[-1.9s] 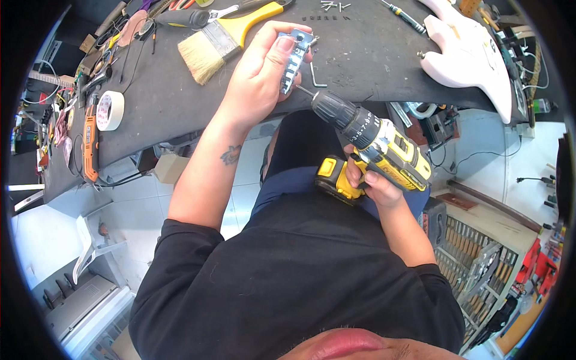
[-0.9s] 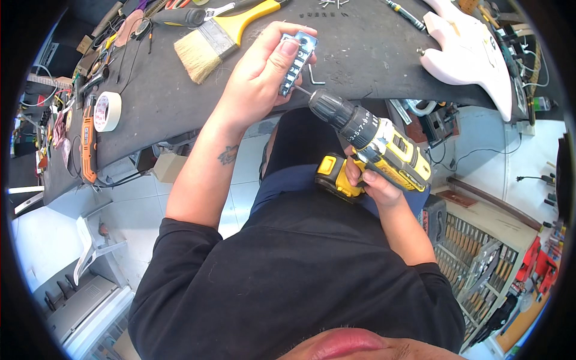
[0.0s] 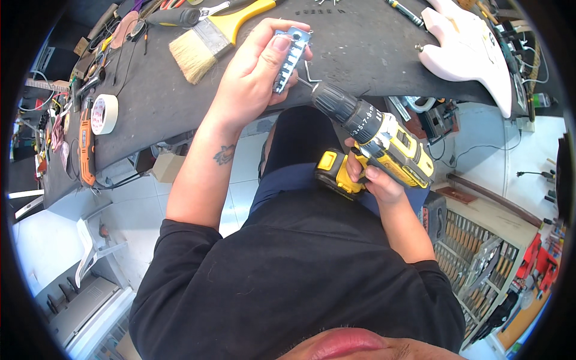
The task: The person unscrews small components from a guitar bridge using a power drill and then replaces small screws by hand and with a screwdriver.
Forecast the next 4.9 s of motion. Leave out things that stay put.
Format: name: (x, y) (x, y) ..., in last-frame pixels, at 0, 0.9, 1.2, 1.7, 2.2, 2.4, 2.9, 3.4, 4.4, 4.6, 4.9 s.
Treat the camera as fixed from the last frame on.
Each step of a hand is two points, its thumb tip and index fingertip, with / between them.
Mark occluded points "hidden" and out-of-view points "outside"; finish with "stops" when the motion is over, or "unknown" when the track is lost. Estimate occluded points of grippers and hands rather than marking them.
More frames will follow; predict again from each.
left hand: (284, 37)/(305, 31) (289, 38)/(308, 34) (287, 39)/(306, 32) (284, 38)/(303, 32) (282, 36)/(303, 28) (283, 51)/(302, 26) (284, 54)/(303, 26) (283, 55)/(303, 29) (286, 43)/(304, 26) stops
right hand: (367, 170)/(360, 134) (365, 172)/(350, 141) (367, 169)/(349, 140) (370, 168)/(355, 129) (371, 166)/(354, 129) (373, 167)/(355, 129) (367, 162)/(351, 129) (366, 163)/(351, 137) (365, 165)/(357, 141) (372, 168)/(360, 140) (377, 168)/(362, 136)

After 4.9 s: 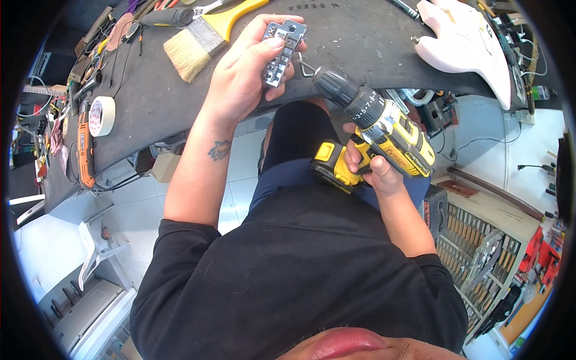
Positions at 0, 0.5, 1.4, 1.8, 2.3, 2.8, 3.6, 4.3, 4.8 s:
left hand: (278, 38)/(297, 21) (277, 52)/(297, 21) (277, 42)/(297, 22) (280, 41)/(299, 22) (282, 41)/(300, 24) (281, 42)/(300, 23) (280, 40)/(301, 25) stops

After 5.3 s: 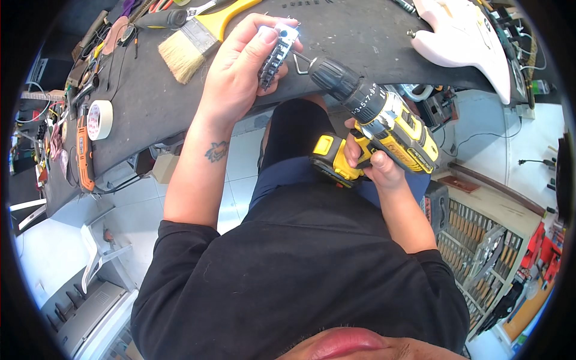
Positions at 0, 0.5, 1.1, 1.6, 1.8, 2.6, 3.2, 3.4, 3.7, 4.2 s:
chrome guitar bridge: (278, 54) (278, 55) (277, 56) (277, 56) (279, 52) (241, 35) (241, 35) (240, 33) (217, 33) (245, 52)
yellow and black cordless drill: (383, 118) (383, 118) (382, 116) (382, 116) (384, 115) (401, 95) (422, 151) (415, 168) (387, 174) (410, 211)
right hand: (373, 159)/(357, 116) (375, 158)/(357, 115) (374, 155)/(352, 123) (372, 158)/(352, 117) (374, 155)/(359, 112) (420, 136)/(425, 82) (424, 182)/(438, 143) (405, 191)/(425, 155) (372, 201)/(391, 162) (392, 211)/(412, 192)

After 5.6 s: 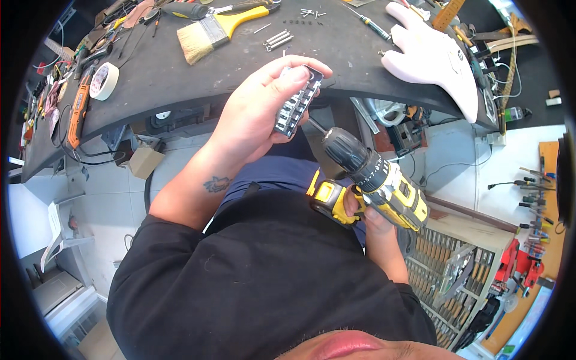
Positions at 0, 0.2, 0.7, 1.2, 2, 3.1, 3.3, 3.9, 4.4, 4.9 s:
chrome guitar bridge: (299, 101) (298, 100) (295, 96) (304, 89) (307, 94) (309, 97) (302, 93) (307, 100) stops
left hand: (297, 66)/(324, 72) (301, 74)/(322, 73) (292, 67)/(317, 70) (304, 92)/(316, 58) (293, 72)/(315, 60) (300, 80)/(320, 64) (298, 78)/(316, 62) (304, 84)/(322, 68) stops
right hand: (366, 214)/(378, 175) (365, 216)/(369, 177) (367, 218)/(362, 180) (376, 216)/(384, 170) (372, 215)/(377, 172) (369, 218)/(371, 178) (377, 214)/(379, 169) (372, 218)/(370, 175) stops

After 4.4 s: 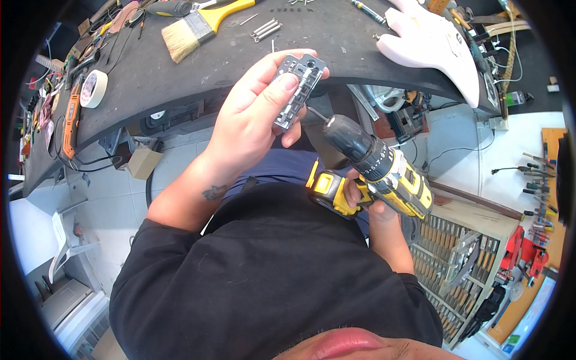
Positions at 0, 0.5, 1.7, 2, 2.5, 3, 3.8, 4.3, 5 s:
left hand: (293, 74)/(312, 55) (293, 76)/(313, 57) (291, 74)/(311, 55) (289, 73)/(310, 52) (286, 67)/(307, 49) (287, 70)/(309, 50) (280, 66)/(301, 45) (286, 67)/(306, 47) (288, 66)/(308, 46)
right hand: (375, 210)/(369, 166) (375, 210)/(370, 167) (373, 211)/(380, 164) (367, 205)/(379, 163) (364, 199)/(365, 158) (363, 198)/(382, 165) (364, 202)/(369, 158) (363, 207)/(363, 159) (364, 211)/(373, 158)

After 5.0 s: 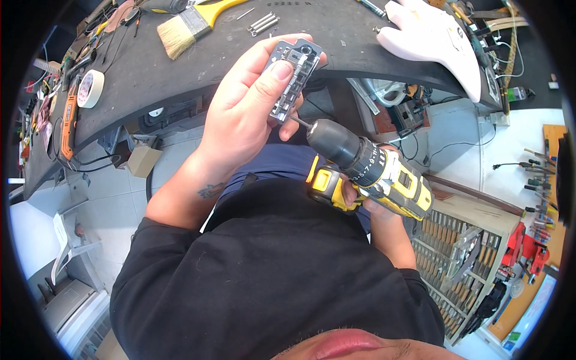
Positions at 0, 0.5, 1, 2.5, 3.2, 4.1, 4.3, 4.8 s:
chrome guitar bridge: (294, 78) (289, 78) (288, 86) hidden (297, 97) (294, 96) (298, 98) (299, 100)
yellow and black cordless drill: (377, 173) (375, 171) (381, 165) (383, 167) (384, 168) (390, 163) (386, 165) (386, 166)
right hand: (364, 207)/(373, 153) (363, 210)/(373, 150) (373, 203)/(380, 157) (373, 204)/(378, 158) (374, 202)/(381, 154) (379, 200)/(389, 155) (376, 201)/(382, 157) (376, 202)/(383, 157)

